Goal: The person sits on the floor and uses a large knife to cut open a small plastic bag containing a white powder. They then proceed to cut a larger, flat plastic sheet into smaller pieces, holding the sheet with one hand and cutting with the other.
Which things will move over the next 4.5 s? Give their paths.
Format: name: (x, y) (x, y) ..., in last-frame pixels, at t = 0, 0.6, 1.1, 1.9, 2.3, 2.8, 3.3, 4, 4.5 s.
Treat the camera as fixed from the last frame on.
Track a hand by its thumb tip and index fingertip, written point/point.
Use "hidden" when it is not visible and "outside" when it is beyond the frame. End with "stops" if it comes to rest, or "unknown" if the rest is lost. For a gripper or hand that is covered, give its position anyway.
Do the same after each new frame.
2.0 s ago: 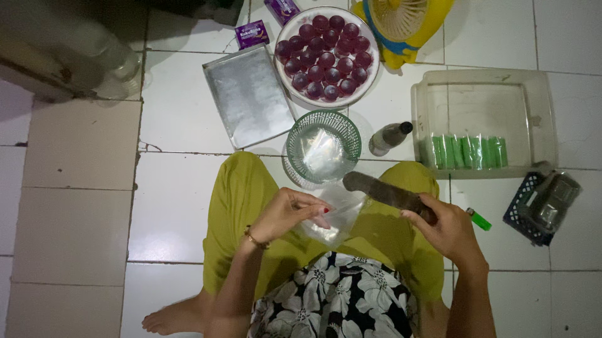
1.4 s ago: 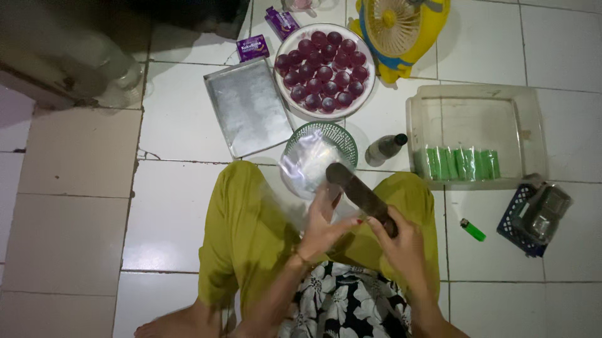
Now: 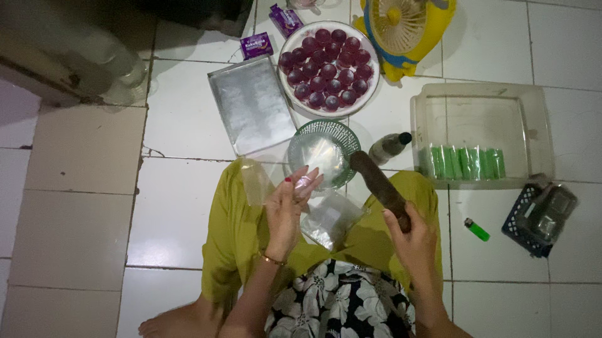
large dark knife: (380, 188) (353, 221) (347, 211) (343, 179) (334, 182) (344, 187) (338, 193) (348, 189) (347, 193)
clear plastic sheet: (280, 176) (279, 172) (284, 169) (286, 170) (280, 180) (277, 175) (290, 174) stops
left hand: (287, 180)/(304, 169) (297, 174)/(307, 170) (297, 177)/(311, 173) (301, 188)/(309, 168) (308, 183)/(317, 171) (297, 184)/(309, 170) (307, 182)/(312, 167) (304, 186)/(312, 175) (302, 185)/(307, 170)
right hand: (387, 211)/(393, 208) (367, 241)/(378, 234) (361, 230)/(374, 222) (350, 201)/(363, 196) (342, 206)/(356, 204) (353, 209)/(363, 203) (348, 212)/(359, 207) (358, 211)/(369, 203) (357, 213)/(367, 203)

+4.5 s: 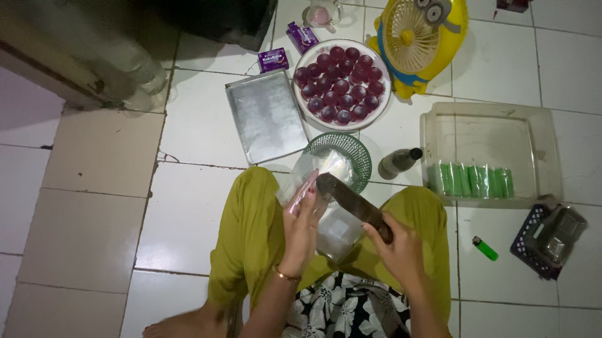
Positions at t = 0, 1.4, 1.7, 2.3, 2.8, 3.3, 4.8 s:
large dark knife: (356, 205) (366, 212) (372, 212) stops
clear plastic sheet: (305, 183) (288, 187) (295, 187) (320, 201) (326, 208) (332, 206) (338, 213)
left hand: (312, 194)/(317, 180) (304, 187)/(321, 183) (307, 190)/(324, 188) (345, 216)/(357, 211) (345, 214)/(349, 209) (333, 212)/(339, 207) (354, 237)/(359, 234)
right hand: (365, 225)/(374, 216) (378, 232)/(390, 225) (383, 231)/(395, 225) (382, 228)/(396, 224) (378, 229)/(389, 221) (389, 232)/(398, 228) (383, 232)/(394, 227)

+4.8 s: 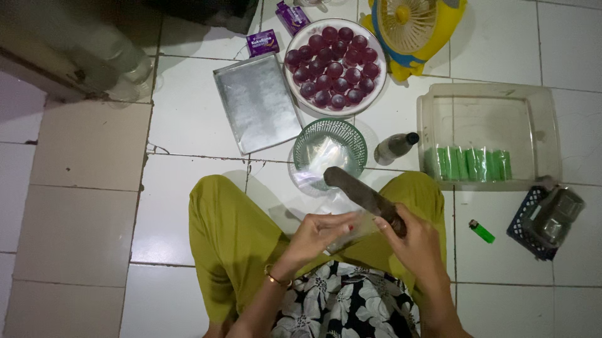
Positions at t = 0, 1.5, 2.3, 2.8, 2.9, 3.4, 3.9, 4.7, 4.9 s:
large dark knife: (365, 197) (353, 193) (362, 193) (400, 186) (399, 191) (395, 192) (396, 194) (364, 197) (364, 192)
clear plastic sheet: (331, 202) (342, 219) (337, 216) (332, 159) (334, 160) (330, 160) (330, 160) hidden hidden
left hand: (347, 226)/(353, 222) (335, 208)/(343, 202) (330, 209)/(341, 208) (329, 149)/(332, 149) (338, 143)/(335, 140) (336, 211)/(340, 208) (339, 220)/(339, 210) (329, 215)/(330, 198) (331, 212)/(337, 203)
right hand: (377, 220)/(388, 214) (367, 216)/(378, 211) (378, 215)/(387, 213) (408, 212)/(415, 214) (407, 213)/(414, 216) (401, 214)/(409, 216) (402, 217)/(411, 220) (371, 220)/(376, 220) (359, 220)/(370, 214)

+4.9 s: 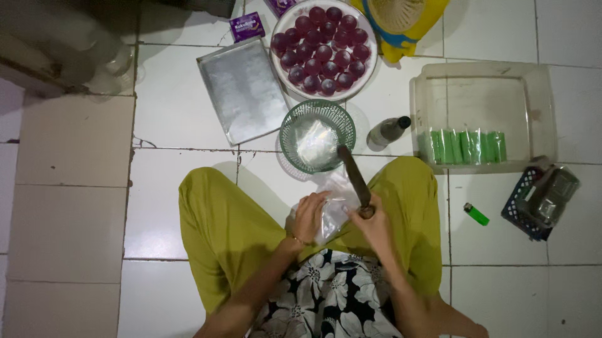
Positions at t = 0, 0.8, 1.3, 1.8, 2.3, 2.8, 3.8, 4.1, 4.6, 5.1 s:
large dark knife: (357, 179) (365, 178) (373, 194) (361, 177) (374, 175) (446, 168) (392, 120) (392, 163) (374, 167) (362, 168)
clear plastic sheet: (333, 199) (319, 193) (321, 193) (328, 200) (334, 204) (374, 199) (345, 180) (332, 185) (333, 194) (332, 191)
stack of clear plastic sheets: (327, 220) (327, 220) (327, 220) (297, 202) (301, 197) (311, 200) (293, 217) stops
left hand: (323, 201)/(329, 192) (283, 194)/(276, 183) (302, 197)/(298, 188) (316, 205)/(325, 202) (310, 208)/(315, 208) (296, 207)/(287, 201) (326, 199)/(328, 202) (318, 179)/(320, 182) (320, 185)/(333, 199) (325, 187)/(330, 191)
right hand: (352, 207)/(363, 201) (351, 206)/(352, 207) (354, 209)/(350, 201) (344, 206)/(349, 212) (355, 205)/(357, 210) (400, 197)/(408, 198) (378, 161)/(381, 157) (382, 193)/(383, 188) (347, 197)/(346, 201) (348, 195)/(350, 201)

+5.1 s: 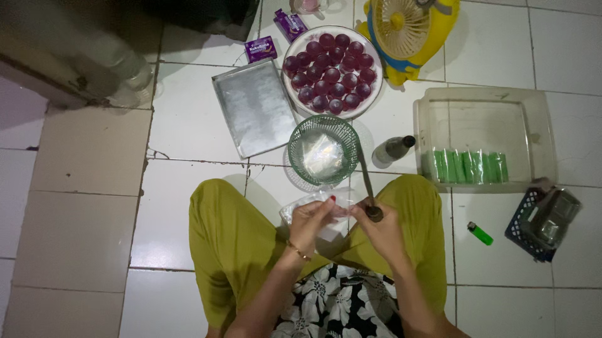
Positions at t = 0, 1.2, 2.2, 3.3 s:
large dark knife: (367, 183) (357, 197) (363, 199) (354, 198)
clear plastic sheet: (339, 205) (322, 196) (329, 204) (328, 201)
left hand: (331, 201)/(336, 205) (333, 203)/(339, 198) (319, 200)/(325, 195) (324, 191)/(330, 193)
right hand: (353, 209)/(356, 215) (367, 221)/(381, 218) (377, 227)/(386, 220) (371, 225)/(379, 218)

